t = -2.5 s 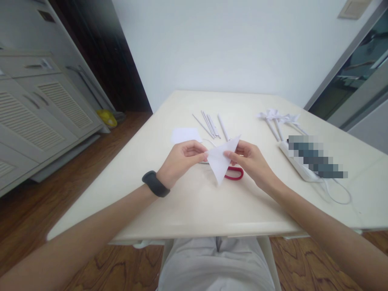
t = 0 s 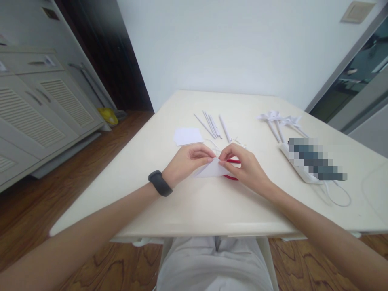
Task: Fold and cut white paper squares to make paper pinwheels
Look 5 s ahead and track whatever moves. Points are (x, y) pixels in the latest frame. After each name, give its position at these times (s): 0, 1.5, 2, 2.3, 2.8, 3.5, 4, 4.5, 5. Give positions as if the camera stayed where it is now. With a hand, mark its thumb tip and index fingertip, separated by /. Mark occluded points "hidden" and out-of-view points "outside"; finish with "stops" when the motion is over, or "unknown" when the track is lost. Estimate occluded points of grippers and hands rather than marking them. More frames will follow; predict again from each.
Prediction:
white paper folded into a triangle: (213, 169) (214, 171) (216, 175) (218, 173) (224, 165) (229, 158) (232, 155) (232, 155) (209, 163)
left hand: (214, 159)/(217, 158) (215, 161)/(218, 162) (215, 163)/(218, 165) (218, 164)/(217, 167) (217, 167)/(213, 169) (216, 163)/(214, 170) (213, 154)/(213, 161) (210, 150)/(212, 159) (200, 140)/(199, 144)
right hand: (224, 163)/(222, 162) (223, 162)/(222, 163) (219, 166)/(221, 166) (221, 162)/(224, 165) (228, 152)/(233, 156) (237, 145)/(240, 148) (240, 142)/(243, 145) (241, 142)/(244, 145) (225, 164)/(228, 165)

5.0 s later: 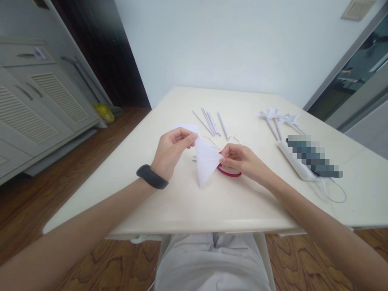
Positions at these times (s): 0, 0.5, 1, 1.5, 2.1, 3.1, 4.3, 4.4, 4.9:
white paper folded into a triangle: (206, 160) (206, 152) (214, 146) (213, 143) (215, 141) (219, 138) (210, 153) (210, 152) (216, 144)
left hand: (198, 136)/(197, 141) (215, 156)/(215, 151) (210, 150)/(208, 152) (209, 147)/(206, 152) (209, 146)/(204, 156) (215, 160)/(210, 165) (207, 153)/(211, 152) (208, 154)/(208, 152) (213, 162)/(212, 156)
right hand: (223, 161)/(226, 162) (220, 161)/(226, 163) (230, 147)/(235, 152) (229, 149)/(233, 153) (230, 148)/(235, 151) (236, 144)/(240, 147) (227, 148)/(225, 154) (224, 150)/(224, 157) (230, 146)/(230, 150)

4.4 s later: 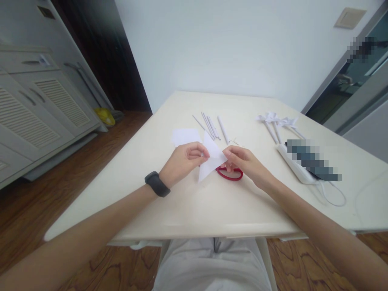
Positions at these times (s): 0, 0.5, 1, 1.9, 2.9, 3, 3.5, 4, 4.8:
white paper folded into a triangle: (212, 158) (217, 150) (217, 152) (211, 153) (216, 151) (215, 153) (208, 156) (213, 160) (204, 161)
left hand: (209, 159)/(209, 157) (214, 167)/(213, 161) (216, 182)/(222, 173) (209, 155)/(211, 146) (215, 179)/(223, 163) (215, 180)/(224, 164) (216, 163)/(219, 163) (217, 166)/(216, 167) (217, 166)/(218, 162)
right hand: (225, 155)/(225, 162) (231, 151)/(231, 155) (231, 152)/(231, 156) (228, 156)/(225, 156) (234, 151)/(231, 151) (232, 152)/(230, 152) (223, 164)/(223, 165) (222, 164)/(225, 173) (228, 164)/(224, 164)

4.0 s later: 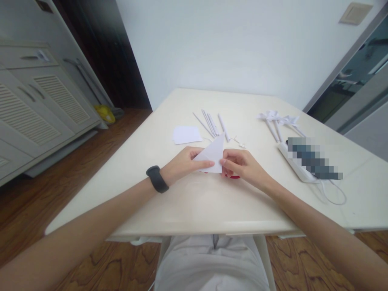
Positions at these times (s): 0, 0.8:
white paper folded into a triangle: (212, 157) (203, 158)
red-handled scissors: (230, 175) (227, 165)
right hand: (222, 162)/(224, 171) (228, 161)/(224, 162)

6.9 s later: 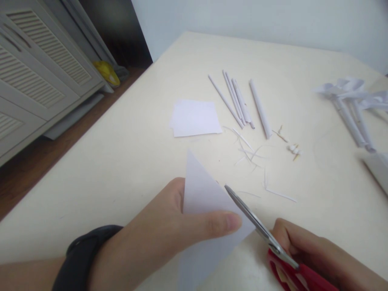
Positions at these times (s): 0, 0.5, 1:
white paper folded into a triangle: (207, 222) (214, 225) (214, 235)
left hand: (227, 226)/(226, 226) (241, 244)/(241, 236) (224, 210)/(229, 222)

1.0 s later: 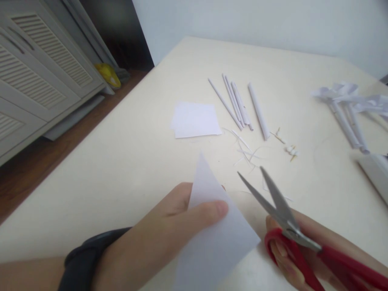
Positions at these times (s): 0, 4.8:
white paper folded into a triangle: (213, 230) (239, 257)
left hand: (223, 206)/(228, 219) (242, 223)/(260, 251)

